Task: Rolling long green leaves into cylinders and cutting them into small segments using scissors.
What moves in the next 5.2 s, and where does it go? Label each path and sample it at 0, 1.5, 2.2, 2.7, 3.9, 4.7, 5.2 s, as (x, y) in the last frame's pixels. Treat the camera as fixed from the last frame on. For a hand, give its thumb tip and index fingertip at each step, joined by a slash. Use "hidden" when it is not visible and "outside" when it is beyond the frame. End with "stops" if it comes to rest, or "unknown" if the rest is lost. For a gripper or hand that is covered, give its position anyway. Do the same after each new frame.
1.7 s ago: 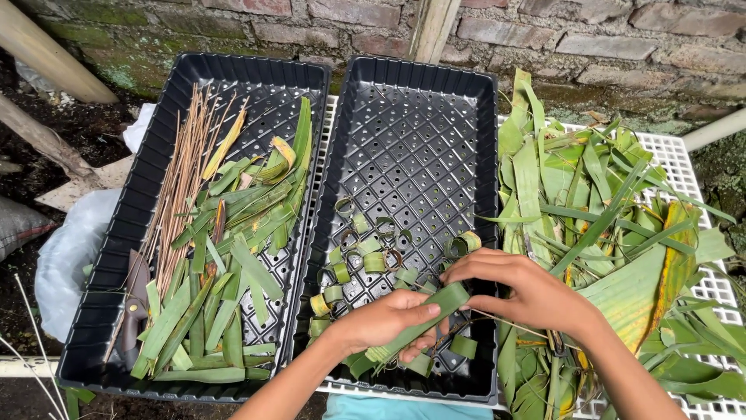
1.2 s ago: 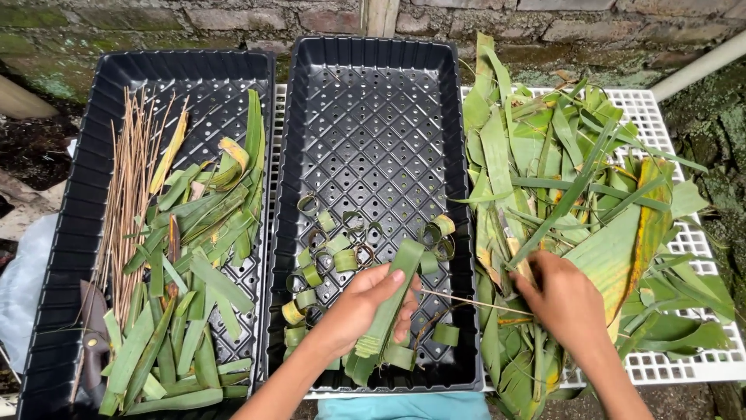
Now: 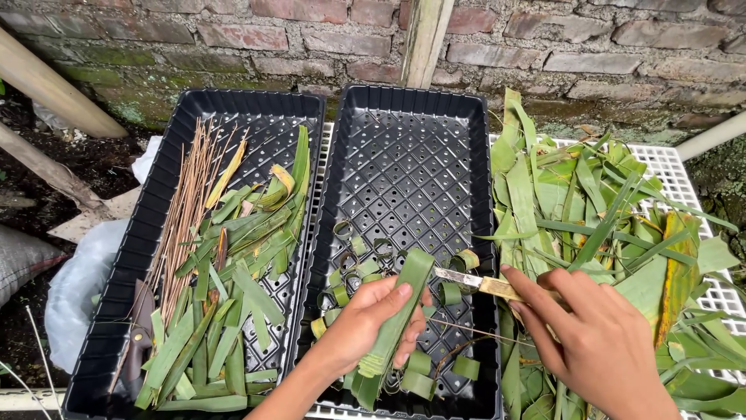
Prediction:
bundle of green leaf strips: (393, 321) (351, 323) (424, 300) (425, 310) (371, 300) (395, 288) (419, 288)
yellow utility knife: (480, 283) (551, 278) (490, 297) (487, 304) (483, 310) (510, 291) (469, 281)
left hand: (414, 289)/(427, 307) (375, 293)/(377, 318) (411, 292)/(436, 290) (386, 302)/(421, 293) (381, 287)/(379, 283) (341, 303)/(380, 288) (388, 300)/(403, 299)
right hand: (519, 304)/(510, 268) (563, 290)/(564, 281) (488, 319)/(464, 267) (509, 323)/(476, 279) (487, 315)/(533, 315) (483, 310)/(475, 280) (417, 296)/(416, 282)

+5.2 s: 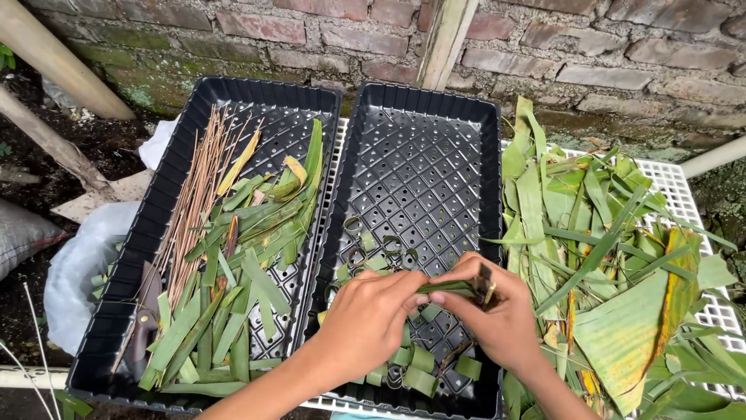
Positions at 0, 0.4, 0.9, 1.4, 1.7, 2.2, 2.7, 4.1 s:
bundle of green leaf strips: (434, 287) (409, 260) (360, 240) (437, 298) (441, 292) (431, 288) (427, 304) (429, 286)
yellow utility knife: (485, 283) (527, 255) (476, 273) (491, 265) (482, 267) (482, 286) (480, 293) (484, 295)
left hand: (401, 298)/(417, 298) (439, 308)/(436, 267) (396, 246)/(411, 254) (425, 290)/(453, 332) (432, 299)/(461, 307) (428, 299)/(439, 261) (427, 317)/(444, 293) (438, 292)/(445, 318)
right hand: (432, 295)/(432, 281) (474, 262)/(472, 284) (447, 298)/(439, 292) (449, 295)/(457, 294) (456, 291)/(456, 298) (493, 301)/(481, 285) (492, 303)/(493, 281) (485, 302)/(486, 277)

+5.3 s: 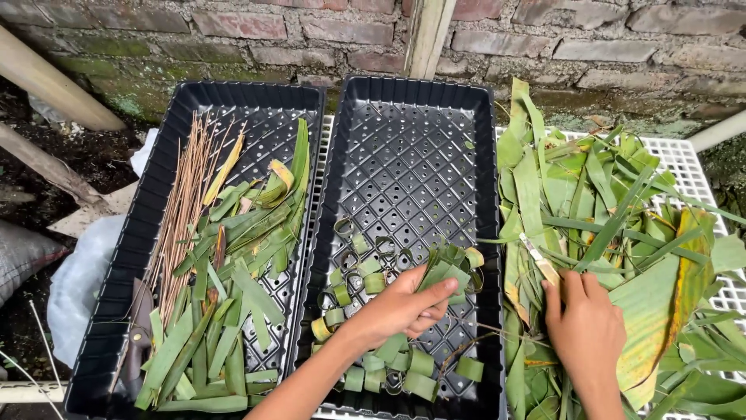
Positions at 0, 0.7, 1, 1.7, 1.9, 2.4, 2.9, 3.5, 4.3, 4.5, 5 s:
bundle of green leaf strips: (444, 274) (521, 273) (533, 285) (537, 292) (535, 290) (525, 298) (500, 271) (498, 268) (506, 265) (512, 268) (532, 274)
yellow utility knife: (544, 266) (588, 272) (624, 276) (624, 276) (624, 276) (624, 276) (602, 270) (627, 298) (653, 295) (662, 300) (677, 296)
left hand: (457, 282)/(446, 274) (549, 289)/(532, 266) (553, 309)/(523, 256) (553, 324)/(558, 273) (545, 314)/(546, 274) (525, 307)/(523, 277) (499, 280)/(504, 253) (497, 278)/(508, 261) (490, 276)/(514, 249) (499, 278)/(520, 257) (527, 279)/(540, 265)
right hand: (547, 284)/(563, 282) (543, 283)/(542, 279) (603, 281)/(619, 272) (536, 294)/(538, 279) (538, 293)/(555, 297) (555, 299)/(548, 293) (575, 290)/(577, 278) (564, 328)/(561, 313) (563, 320)/(560, 303) (571, 324)/(569, 310) (572, 321)/(574, 308)

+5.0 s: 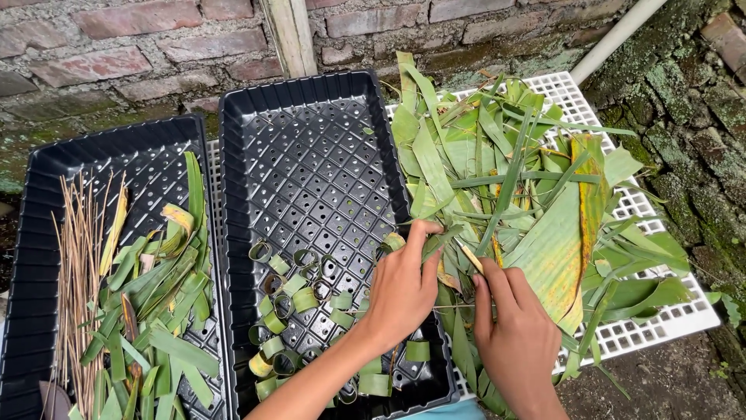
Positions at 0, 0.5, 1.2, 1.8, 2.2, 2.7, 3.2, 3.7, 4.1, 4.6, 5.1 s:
bundle of green leaf strips: (435, 244) (433, 242) (422, 242) (422, 240) (418, 245) (432, 260) (414, 269) (415, 269) (419, 280) (393, 282) (295, 309)
yellow utility knife: (471, 257) (476, 265) (470, 265) (466, 266) (472, 274) (490, 248) (546, 224) (492, 249) (494, 247) (482, 257) (188, 340)
left hand: (432, 251)/(439, 234) (436, 248)/(441, 237) (437, 242)/(440, 234) (437, 242)/(441, 236) (431, 242)/(433, 235) (444, 257)/(442, 253) (422, 263)/(426, 257) (428, 265)/(425, 255) (429, 270)/(430, 262) (407, 285)/(402, 244) (327, 317)/(317, 253)
right hand: (478, 278)/(479, 265) (484, 289)/(485, 279) (485, 282)/(483, 271) (484, 282)/(480, 271) (486, 291)/(484, 279) (462, 267)/(467, 239) (504, 247)/(504, 253) (471, 259)/(462, 258) (468, 264)/(471, 264) (485, 260)/(488, 248) (316, 300)/(319, 294)

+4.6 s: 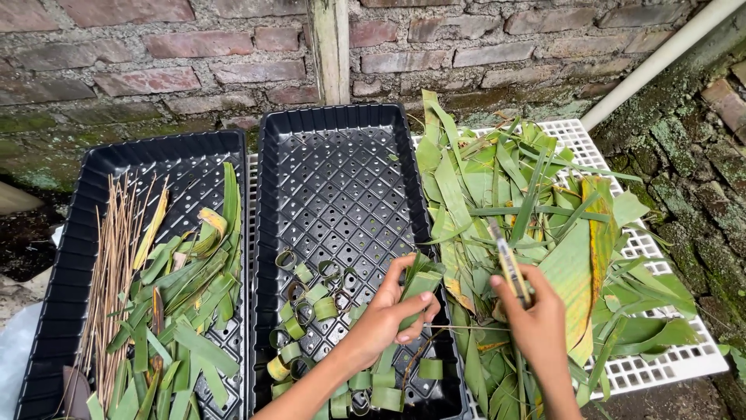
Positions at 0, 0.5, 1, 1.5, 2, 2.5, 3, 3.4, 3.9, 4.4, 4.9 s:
bundle of green leaf strips: (418, 289) (340, 300) (192, 374) (174, 384) (158, 396) (161, 385) (203, 362) (215, 351) (216, 368) stops
yellow utility knife: (509, 266) (347, 263) (173, 317) (157, 348) (161, 341) (203, 323) (498, 215) (577, 241) (530, 279) (520, 275) (549, 315)
single dark green leaf strip: hidden hidden hidden hidden hidden (232, 346) (445, 259) (548, 252) (567, 257) stops
left hand: (429, 296)/(425, 258) (355, 318)/(348, 258) (207, 369)/(214, 362) (178, 384)/(192, 375) (183, 375)/(183, 370) (180, 371)/(183, 366) (219, 362)/(200, 359) (225, 356)/(191, 340) (395, 292)/(404, 278) (444, 250)/(449, 252) (450, 207)/(461, 182)
right hand: (500, 281)/(503, 270) (344, 301)/(347, 297) (199, 340)/(217, 339) (189, 361)/(193, 346) (198, 349)/(202, 349) (240, 332)/(238, 335) (487, 251)/(489, 248) (576, 257)/(576, 258) (534, 296)/(537, 296) (503, 292)/(515, 279) (488, 252)/(480, 253)

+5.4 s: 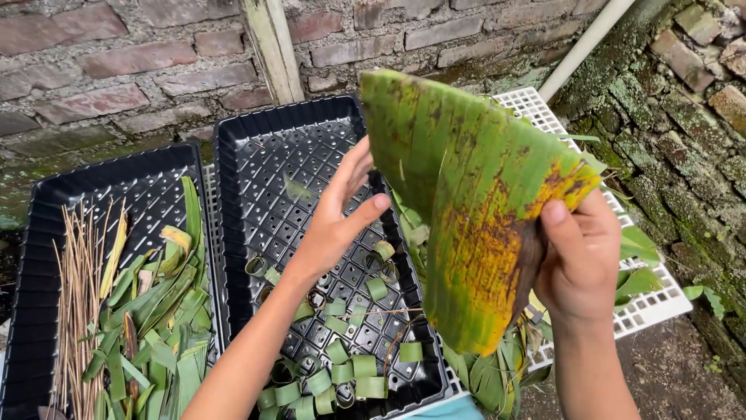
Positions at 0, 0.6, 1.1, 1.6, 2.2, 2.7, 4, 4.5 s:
broad green leaf piece with yellow-brown blotches: (478, 198) (327, 283) (330, 317) (335, 315) (359, 312) (372, 308) (374, 310) (284, 293)
brown withered leaf scrap: hidden hidden hidden hidden hidden hidden (452, 326) (577, 273)
left hand: (387, 199)/(377, 140) (320, 284)/(307, 262) (316, 296)/(295, 320) (314, 303)/(316, 302) (341, 300)/(341, 307) (352, 298)/(348, 282) (356, 293)/(350, 272) (272, 275)/(267, 272)
right hand: (545, 208)/(533, 188) (405, 267)/(406, 277) (391, 281)/(403, 298) (383, 285)/(397, 300) (400, 282)/(436, 294) (416, 284)/(428, 300) (458, 280)/(457, 289) (584, 226)/(575, 235)

